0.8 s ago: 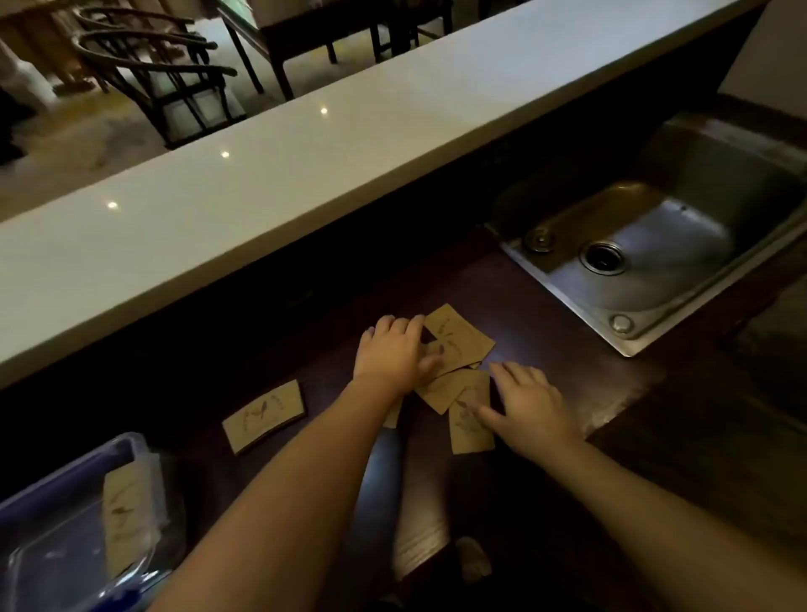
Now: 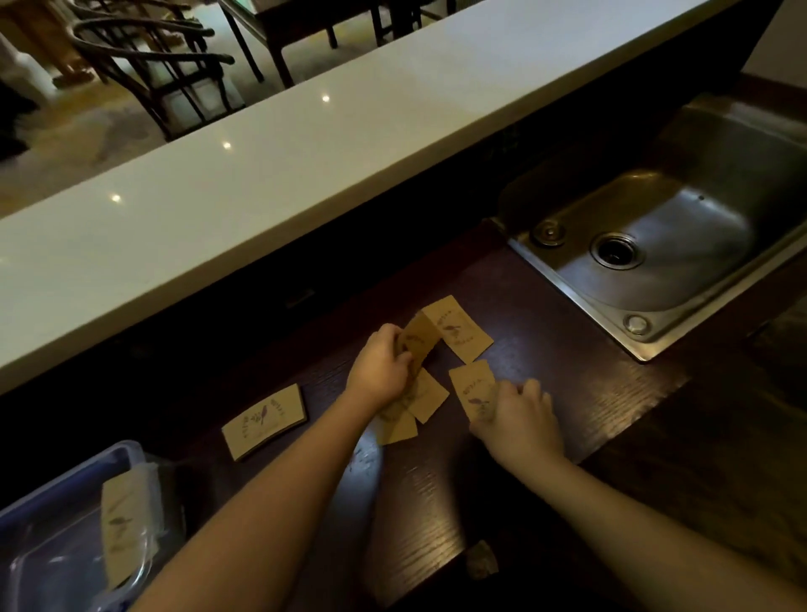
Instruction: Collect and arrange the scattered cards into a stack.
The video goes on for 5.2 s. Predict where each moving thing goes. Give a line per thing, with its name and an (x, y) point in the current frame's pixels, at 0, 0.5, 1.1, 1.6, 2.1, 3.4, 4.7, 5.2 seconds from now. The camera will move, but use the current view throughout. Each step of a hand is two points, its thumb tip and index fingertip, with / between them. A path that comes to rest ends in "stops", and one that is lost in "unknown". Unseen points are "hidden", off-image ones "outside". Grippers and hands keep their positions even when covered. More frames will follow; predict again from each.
brown printed card: (417, 341) (364, 429) (335, 479) (328, 476) (328, 475) (341, 472) (315, 487) (289, 516)
brown printed card: (477, 392) (429, 400) hidden hidden hidden hidden hidden hidden
brown printed card: (425, 395) (425, 395) (390, 381) (355, 399) hidden hidden hidden hidden
brown printed card: (458, 329) (458, 329) (458, 329) (458, 329) (458, 329) (458, 329) (315, 483) hidden
left hand: (409, 351)/(405, 335) (353, 429)/(361, 407) (323, 472)/(327, 453) (312, 469)/(319, 457) (326, 470)/(323, 449) (331, 457)/(337, 444) (288, 467)/(311, 456) (281, 503)/(300, 482)
right hand: (468, 423)/(499, 394) (434, 401)/(425, 393) (396, 387)/(425, 361) (378, 392)/(383, 388) (330, 472)/(351, 467) (353, 476)/(371, 477) (321, 489)/(328, 503) (289, 479)/(282, 458)

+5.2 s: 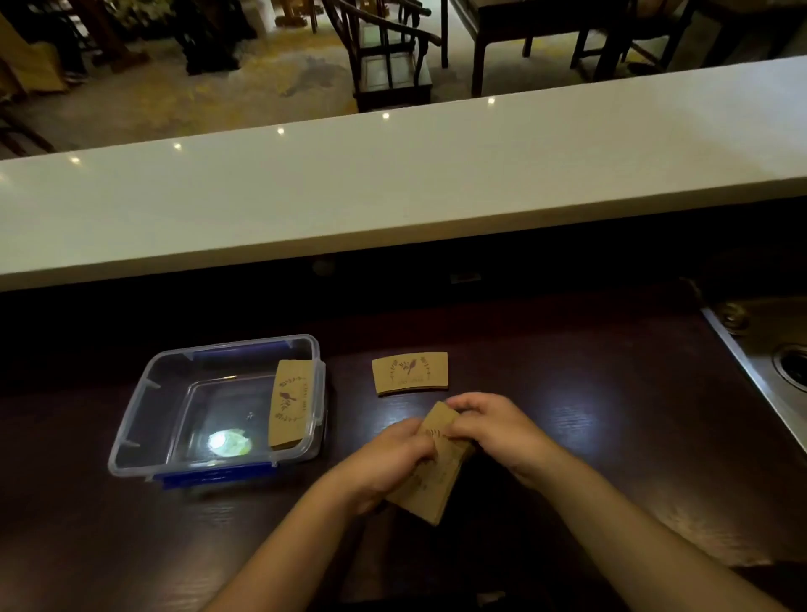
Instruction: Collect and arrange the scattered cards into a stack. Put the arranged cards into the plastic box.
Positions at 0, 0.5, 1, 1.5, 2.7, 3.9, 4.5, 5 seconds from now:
brown printed card: (432, 464) (412, 363) (409, 367) (415, 379) (423, 384) (368, 398) (214, 394) (242, 409)
left hand: (435, 450)/(449, 441) (389, 362)/(364, 345) (393, 369)/(369, 358) (403, 386)/(384, 365) (412, 400)/(401, 360) (360, 399)/(363, 388) (208, 393)/(215, 391) (235, 407)/(238, 406)
right hand: (442, 433)/(435, 412) (433, 365)/(440, 356) (423, 369)/(427, 362) (426, 383)/(439, 360) (446, 399)/(453, 351) (369, 371)/(366, 310) (304, 392)/(329, 371) (305, 393)/(313, 369)

